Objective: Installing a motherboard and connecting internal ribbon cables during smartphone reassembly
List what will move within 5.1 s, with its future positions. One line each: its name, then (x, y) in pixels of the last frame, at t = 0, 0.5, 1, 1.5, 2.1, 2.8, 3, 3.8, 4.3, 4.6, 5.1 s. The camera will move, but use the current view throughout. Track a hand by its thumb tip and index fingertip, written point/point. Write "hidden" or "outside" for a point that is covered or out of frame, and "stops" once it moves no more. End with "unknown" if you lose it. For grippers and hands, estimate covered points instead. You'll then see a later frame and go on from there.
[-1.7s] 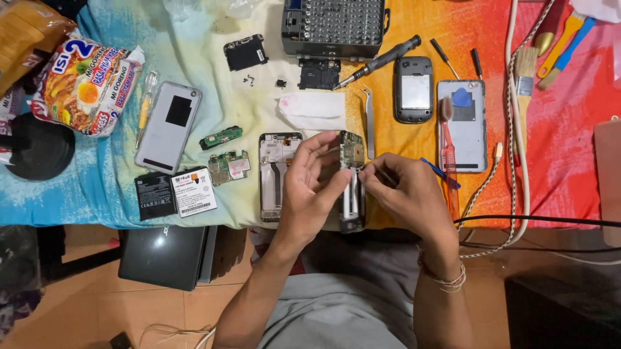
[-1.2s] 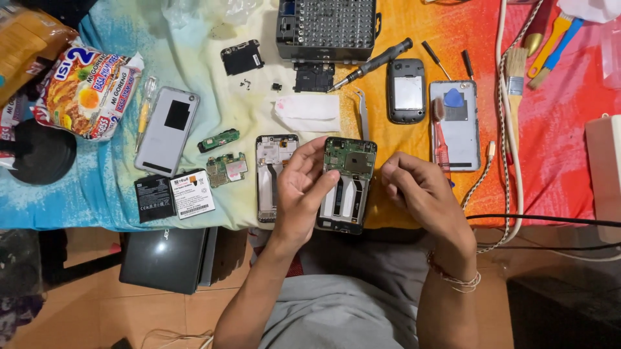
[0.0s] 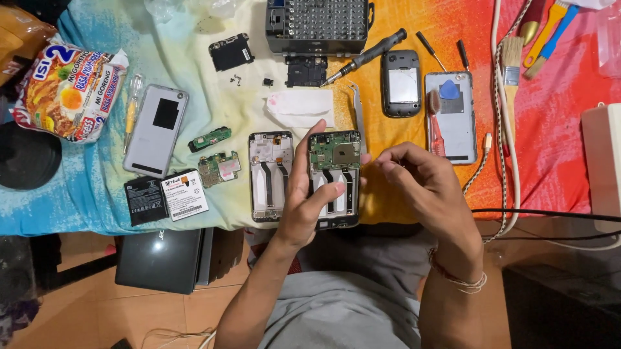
open smartphone with green motherboard: (335, 177) (335, 180) (338, 184) (337, 182) (346, 188) (344, 187) (342, 187) (349, 188) (346, 191) (342, 188) (341, 187)
black tweezers with metal tips: (406, 169) (404, 170) (412, 177) (410, 187) (402, 203) (390, 202) (386, 207) (385, 207) hidden hidden hidden
left hand: (342, 186)/(324, 125) (346, 195)/(331, 130) (340, 196)/(335, 135) (319, 188)/(322, 126) (343, 187)/(342, 137) (347, 192)/(343, 138) (347, 192)/(343, 138) (353, 199)/(356, 149) (349, 198)/(349, 145) (348, 194)/(339, 141) (344, 192)/(335, 141)
right hand: (387, 162)/(372, 167) (381, 157)/(368, 156) (387, 162)/(372, 154) (385, 173)/(373, 164) (376, 192)/(373, 180) (371, 197)/(367, 187) (360, 202)/(359, 195) (366, 204)/(363, 197) (361, 200)/(357, 196) (357, 194)/(355, 189) (355, 193)/(356, 187)

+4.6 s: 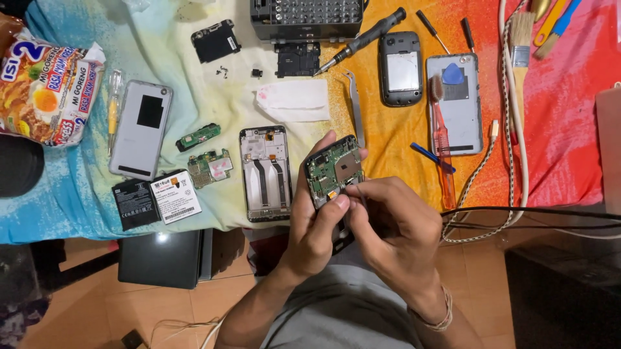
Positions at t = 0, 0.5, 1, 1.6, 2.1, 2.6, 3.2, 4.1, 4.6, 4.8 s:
left hand: (343, 197)/(332, 138) (338, 194)/(327, 138) (338, 195)/(332, 140) (331, 199)/(331, 145) (325, 207)/(334, 149) (324, 206)/(335, 150) (319, 200)/(340, 152) (301, 174)/(334, 144) (287, 173)/(313, 124) (290, 177)/(318, 127)
right hand: (352, 196)/(350, 191) (350, 195)/(351, 189) (350, 196)/(350, 190) (351, 201)/(348, 197) (336, 198)/(342, 196) (336, 200)/(336, 198) (347, 197)/(348, 196) (390, 185)/(372, 188) (374, 201)/(339, 205) (356, 207)/(334, 208)

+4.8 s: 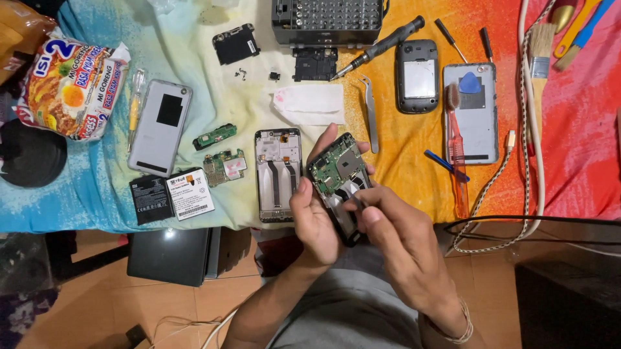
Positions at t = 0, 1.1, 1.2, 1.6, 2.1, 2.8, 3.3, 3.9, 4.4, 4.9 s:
black tweezers with metal tips: hidden (353, 224) (354, 224) (358, 227) (353, 225) (351, 226) (355, 230) (361, 236) (392, 216) (398, 211)
left hand: (305, 179)/(334, 131) (308, 192)/(334, 139) (309, 193)/(334, 140) (311, 199)/(329, 143) (310, 203)/(326, 146) (309, 204)/(327, 147) (308, 206)/(332, 149) (303, 196)/(329, 144) (298, 181)/(341, 138) (349, 187)/(345, 136)
right hand: (371, 212)/(348, 212) (344, 223)/(343, 211) (345, 224)/(344, 212) (345, 227)/(345, 219) (346, 230)/(343, 222) (344, 232)/(341, 221) (344, 222)/(340, 227) (339, 235)/(340, 226) (364, 205)/(364, 185) (369, 198)/(369, 190)

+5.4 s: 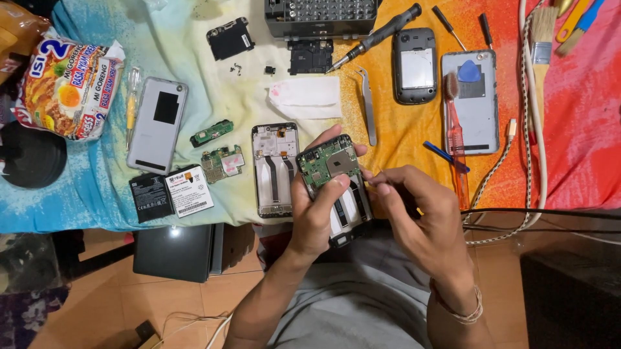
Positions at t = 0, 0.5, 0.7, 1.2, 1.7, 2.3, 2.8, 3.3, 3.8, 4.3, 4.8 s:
black tweezers with metal tips: (400, 198) (395, 195) (398, 193) (391, 186) (389, 187) (383, 187) (394, 198) (394, 199) (394, 202) (412, 202) (403, 203)
left hand: (346, 178)/(341, 131) (344, 179)/(336, 130) (347, 181)/(341, 129) (350, 177)/(339, 126) (349, 178)/(338, 126) (345, 177)/(334, 125) (344, 188)/(342, 135) (334, 193)/(340, 128) (343, 191)/(350, 139) (342, 196)/(345, 137) (350, 200)/(351, 143)
right hand: (382, 185)/(374, 186) (374, 190)/(377, 191) (379, 186)/(380, 188) (377, 181)/(372, 180) (375, 180)/(372, 179) (370, 177)/(366, 177) (372, 186)/(367, 186) (368, 188)/(367, 188) (366, 192)/(367, 189) (379, 190)/(378, 187) (369, 196)/(372, 174)

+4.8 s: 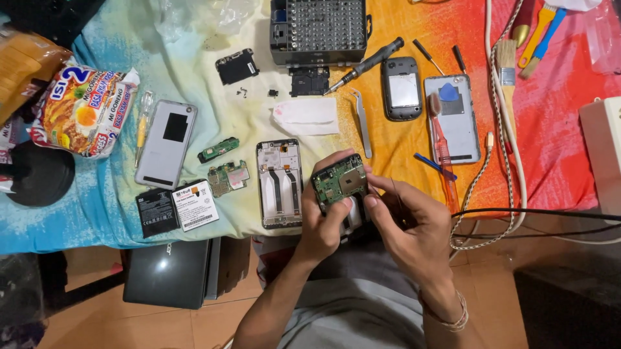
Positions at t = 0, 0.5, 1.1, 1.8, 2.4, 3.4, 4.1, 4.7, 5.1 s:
black tweezers with metal tips: (400, 203) (397, 201) (400, 193) (401, 187) (397, 186) (391, 188) (387, 192) (391, 190) (400, 183)
right hand: (369, 198)/(370, 178) (369, 197)/(369, 176) (361, 191)/(372, 178) (383, 177)/(381, 164) (378, 177)/(379, 172) (374, 169)/(375, 164) (371, 172)/(371, 173) (375, 174)/(373, 173) (385, 165)/(382, 161)

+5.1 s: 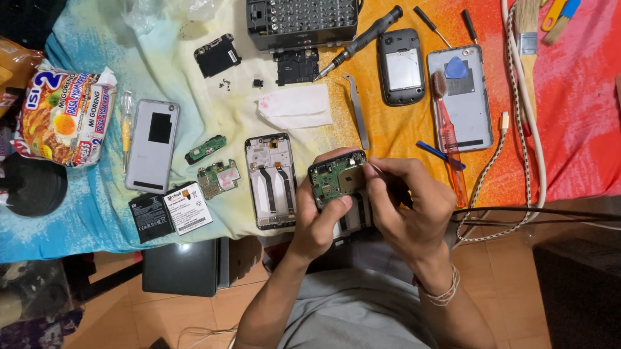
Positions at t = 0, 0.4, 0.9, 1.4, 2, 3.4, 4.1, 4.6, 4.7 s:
black tweezers with metal tips: (393, 185) (390, 198) (387, 199) (385, 197) (393, 187) (376, 180) stops
left hand: (349, 200)/(349, 149) (346, 198)/(349, 148) (344, 198)/(351, 163) (339, 195)/(343, 170) (348, 186)/(353, 154) (287, 180)/(301, 156) (289, 177)/(309, 151) stops
right hand: (377, 165)/(373, 161) (359, 182)/(368, 162) (358, 187)/(364, 165) (359, 182)/(361, 167) (349, 184)/(362, 170) (344, 178)/(356, 147) (344, 182)/(358, 150) (348, 181)/(358, 146) (351, 181)/(358, 149)

